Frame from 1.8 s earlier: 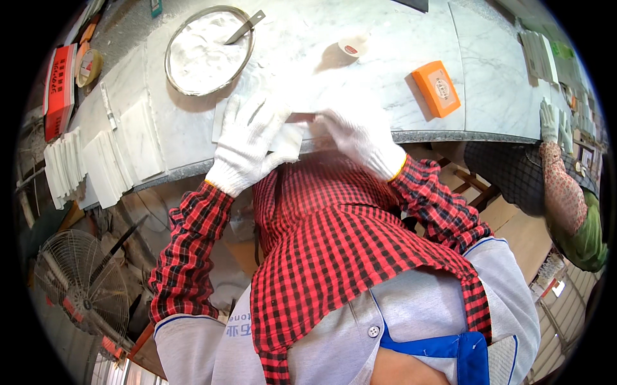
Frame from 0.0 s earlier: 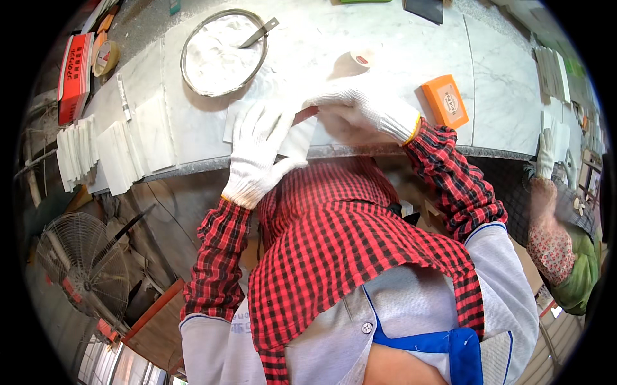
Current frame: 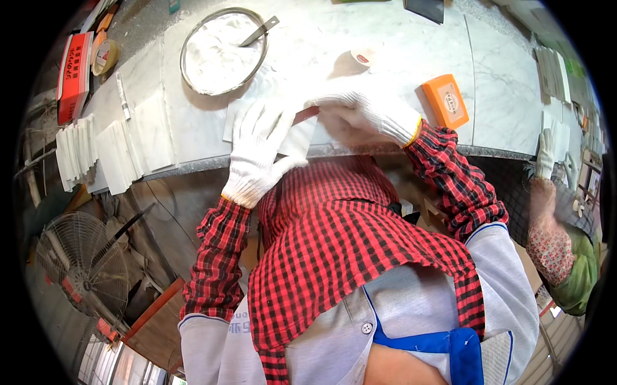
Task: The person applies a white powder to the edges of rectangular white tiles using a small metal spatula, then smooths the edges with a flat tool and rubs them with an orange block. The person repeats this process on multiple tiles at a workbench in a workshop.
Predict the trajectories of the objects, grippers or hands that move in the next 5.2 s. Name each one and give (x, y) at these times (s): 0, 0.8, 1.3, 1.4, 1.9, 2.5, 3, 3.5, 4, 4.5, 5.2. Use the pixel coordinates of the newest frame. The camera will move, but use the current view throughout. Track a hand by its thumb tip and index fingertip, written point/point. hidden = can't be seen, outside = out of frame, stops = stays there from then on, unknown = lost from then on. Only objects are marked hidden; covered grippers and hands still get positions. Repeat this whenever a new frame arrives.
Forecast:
white marble tile: (272, 130) (276, 131) (299, 128) (298, 128) (296, 127) (294, 126) (294, 127) (290, 119) (291, 110) stops
flat metal scraper blade: (306, 115) (364, 115) (338, 117) (331, 125) (323, 131) (314, 136) (328, 135) (356, 107) (315, 117) (335, 137) (340, 131)
left hand: (298, 163)/(290, 108) (267, 152)/(275, 101) (269, 137)/(295, 116) (273, 138)/(296, 117) (274, 131)/(290, 101) (275, 130)/(291, 99) (273, 131)/(291, 100) (261, 117)/(285, 105) (266, 110)/(289, 102) (269, 105)/(280, 97) (272, 101)/(279, 97)
right hand: (331, 107)/(317, 104) (382, 130)/(376, 120) (362, 128)/(345, 118) (357, 132)/(341, 122) (344, 146)/(335, 125) (332, 156)/(325, 132) (345, 156)/(338, 131) (376, 127)/(366, 108) (330, 111)/(337, 100) (354, 126)/(351, 115) (357, 131)/(353, 122)

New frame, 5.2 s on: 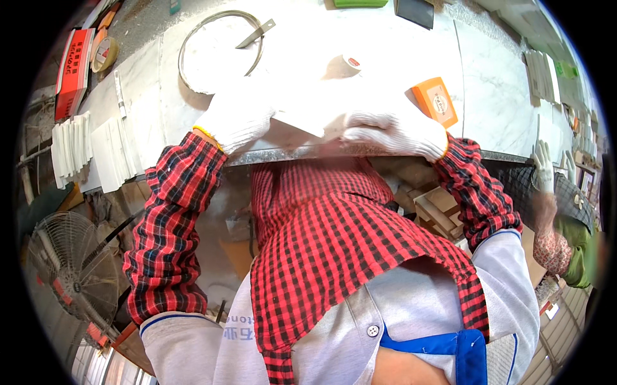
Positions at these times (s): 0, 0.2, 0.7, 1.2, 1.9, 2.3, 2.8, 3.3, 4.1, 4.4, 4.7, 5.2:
white marble tile: (286, 112) (284, 112) (284, 112) (281, 114) (309, 102) (314, 109) (305, 110) (303, 111) (304, 114) (310, 112) (309, 110) (305, 108)
flat metal scraper blade: (333, 132) (322, 129) (344, 142) (333, 133) (346, 98) (349, 103) (347, 100) (345, 106) (345, 111) (348, 105) (346, 103) (343, 111)
left hand: (266, 103)/(272, 100) (263, 108)/(275, 100) (259, 112)/(272, 103) (252, 111)/(281, 103) (306, 116)/(316, 99) (314, 118)/(336, 107) (315, 118)/(323, 108) (313, 117)/(327, 108) (309, 122)/(320, 114) (306, 119)/(324, 114) (303, 116)/(322, 112) (304, 118)/(317, 112)
right hand: (349, 132)/(346, 123) (341, 120)/(338, 107) (364, 131)/(359, 125) (345, 133)/(345, 124) (357, 116)/(348, 98) (355, 123)/(343, 103) (359, 129)/(346, 105) (354, 136)/(341, 109) (347, 138)/(337, 112) (351, 130)/(342, 106) (349, 130)/(340, 107) (346, 140)/(336, 114)

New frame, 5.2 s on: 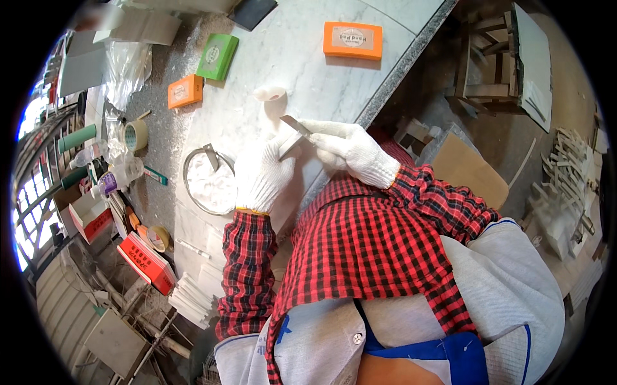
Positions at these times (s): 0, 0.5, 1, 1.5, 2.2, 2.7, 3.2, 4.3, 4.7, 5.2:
white marble tile: (284, 147) (288, 149) (289, 152) (290, 152) (289, 155) (287, 155) (288, 154) (288, 156) (286, 152) (290, 184)
flat metal scraper blade: (296, 126) (329, 112) (311, 115) (321, 150) (341, 133) (301, 143) (337, 124) (314, 139) (357, 104) (296, 117)
left hand: (290, 153)/(294, 140) (295, 156)/(297, 144) (289, 157)/(288, 149) (289, 155)/(287, 148) (289, 159)/(288, 151) (284, 162)/(286, 154) (288, 157)/(288, 150) (288, 159)/(285, 152) (294, 156)/(289, 155) (283, 176)/(292, 158)
right hand: (316, 139)/(298, 131) (350, 120)/(331, 116) (321, 125)/(319, 103) (326, 129)/(328, 121) (342, 120)/(347, 113) (307, 132)/(307, 124) (342, 115)/(345, 115) (316, 127)/(319, 117) (352, 122)/(354, 112) (300, 113)/(307, 129)

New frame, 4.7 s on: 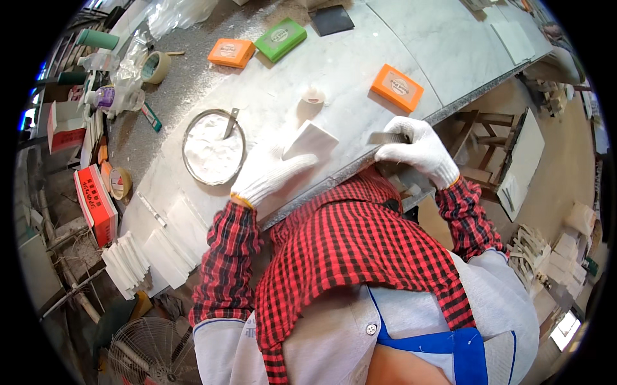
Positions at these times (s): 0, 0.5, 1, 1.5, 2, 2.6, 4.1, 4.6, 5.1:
white marble tile: (304, 152) (296, 183) (280, 193) (265, 210) (306, 209) (331, 170) (376, 155) (379, 161) (378, 160)
flat metal scraper blade: (388, 139) (330, 125) (316, 121) (221, 157) (232, 156) stops
orange sanding block: (397, 88) (397, 88) (397, 88) (397, 88) (397, 88) (397, 88) (408, 169) (406, 159) (392, 187)
left hand: (313, 159)/(302, 156) (297, 172)/(306, 160) (281, 183)/(290, 172) (264, 204)/(272, 183) (316, 215)/(314, 188) (345, 176)/(335, 146) (367, 164)/(393, 133) (367, 165)/(397, 137) (368, 164)/(398, 138)
right hand: (378, 151)/(380, 144) (337, 123)/(333, 140) (308, 148)/(317, 136) (248, 152)/(224, 142) (367, 183)/(368, 170) (413, 147)/(422, 139) (420, 176)/(415, 161) (401, 167)/(420, 155) (391, 186)/(414, 170)

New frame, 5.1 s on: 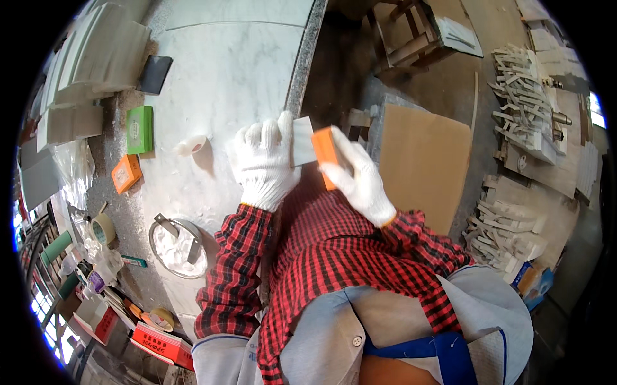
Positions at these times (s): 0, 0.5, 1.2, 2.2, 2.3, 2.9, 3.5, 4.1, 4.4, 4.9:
white marble tile: (293, 143) (294, 145) (297, 171) (296, 171) (296, 165) (294, 144) (252, 154) (270, 153) (273, 132) (288, 101)
orange sanding block: (326, 156) (321, 112) (328, 155) (361, 137) (357, 139) (322, 113) (255, 76) (204, 88) stops
left hand: (291, 154)/(289, 111) (290, 155)/(299, 117) (283, 165)/(295, 128) (286, 166)/(293, 130) (286, 160)/(291, 123) (288, 153)/(286, 118) (260, 153)/(269, 119) (248, 136)/(265, 107) (272, 115)/(289, 89) (289, 105)/(233, 77)
right hand: (323, 158)/(334, 120) (322, 120)/(333, 95) (336, 168)/(325, 135) (362, 133)/(358, 121) (361, 134)/(353, 121) (321, 115)/(325, 95) (265, 97)/(256, 66) (267, 124)/(238, 87) (307, 74)/(291, 36) (285, 49)/(259, 63)

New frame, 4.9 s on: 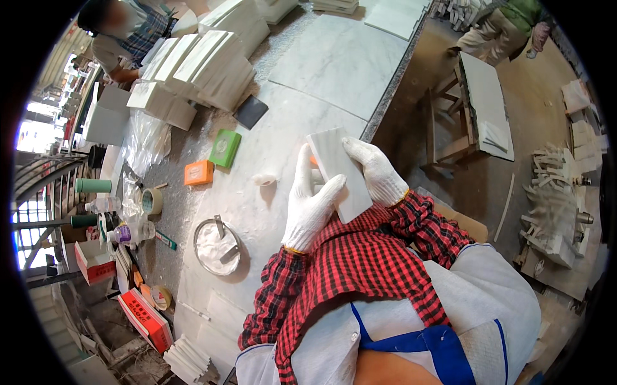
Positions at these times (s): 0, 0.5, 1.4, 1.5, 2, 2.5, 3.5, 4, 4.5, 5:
white marble tile: (339, 175) (332, 188) (336, 188) (337, 188) (313, 172) (319, 159) (327, 98) (324, 112) stops
white marble tile: (227, 313) (227, 313) (227, 313) (227, 313) (227, 313) (227, 313) (221, 317) (197, 318) (238, 260) (236, 249)
left hand: (339, 178)/(309, 147) (285, 150)/(311, 156) (333, 194)/(327, 160) (332, 194)/(331, 160) (263, 179)/(299, 152) (275, 172)/(314, 143) (252, 310)/(222, 325) (234, 304)/(198, 321) (265, 248)/(267, 233) (250, 247)/(257, 229)
right hand: (347, 141)/(329, 144) (338, 149)/(323, 155) (314, 155)/(317, 117) (324, 121)/(328, 96) (360, 157)/(351, 149) (327, 188)/(339, 139) (337, 108)/(333, 88) (264, 243)/(272, 242) (237, 207)/(242, 209) (301, 258)/(279, 219)

